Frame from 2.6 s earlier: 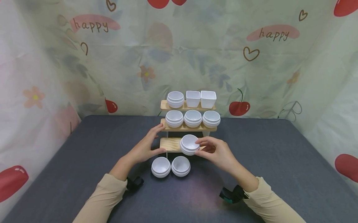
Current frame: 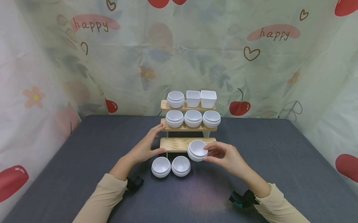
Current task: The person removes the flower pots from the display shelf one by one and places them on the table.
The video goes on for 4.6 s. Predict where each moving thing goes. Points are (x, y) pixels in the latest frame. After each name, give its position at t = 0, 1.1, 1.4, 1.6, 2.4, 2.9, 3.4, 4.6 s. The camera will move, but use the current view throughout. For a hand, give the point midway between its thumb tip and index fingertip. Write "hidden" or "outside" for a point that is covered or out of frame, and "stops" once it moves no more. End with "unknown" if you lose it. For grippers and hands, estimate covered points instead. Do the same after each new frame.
round white flower pot: (197, 151) (199, 154) (200, 155) (200, 156) (202, 157) (202, 159) (202, 161) (201, 165)
right hand: (203, 153) (205, 156) (205, 157) (206, 157) (207, 159) (207, 160) (207, 162) (206, 166)

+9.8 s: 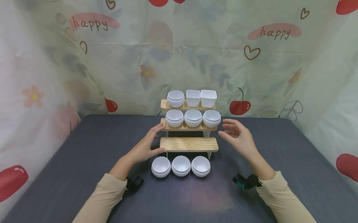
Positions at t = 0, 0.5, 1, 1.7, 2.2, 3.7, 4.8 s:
right hand: (219, 127) (217, 122) (216, 121) (214, 121) (213, 122) (215, 121) (217, 124)

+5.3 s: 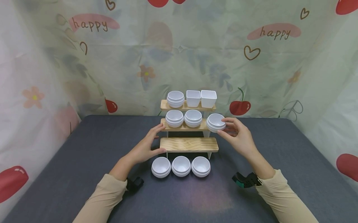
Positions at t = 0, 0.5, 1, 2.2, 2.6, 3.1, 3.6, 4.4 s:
round white flower pot: (216, 123) (216, 124) (216, 125) (216, 129) (216, 129) (216, 130) (217, 132) (218, 136)
right hand: (218, 126) (218, 126) (219, 128) (219, 131) (219, 132) (219, 133) (220, 135) (221, 138)

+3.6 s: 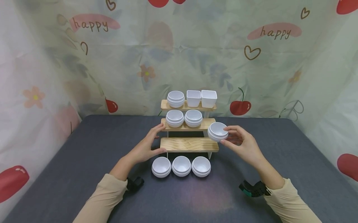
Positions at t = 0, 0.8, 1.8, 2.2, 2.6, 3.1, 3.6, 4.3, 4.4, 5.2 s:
round white flower pot: (218, 132) (219, 135) (219, 139) (220, 140) (220, 141) (220, 143) (221, 145) (221, 147) (221, 147) (222, 151)
right hand: (221, 135) (222, 138) (223, 141) (223, 143) (223, 144) (223, 146) (224, 147) (224, 149) (224, 149) (226, 153)

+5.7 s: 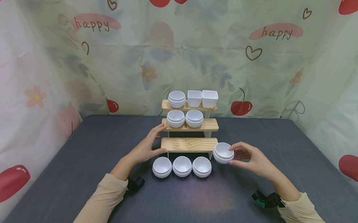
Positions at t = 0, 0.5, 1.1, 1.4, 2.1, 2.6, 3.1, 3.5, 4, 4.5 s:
round white flower pot: (223, 153) (224, 154) (224, 155) (224, 157) (224, 159) (223, 161) (223, 163) (222, 164) stops
right hand: (227, 155) (227, 156) (228, 157) (227, 158) (227, 160) (227, 162) (227, 164) (227, 165) stops

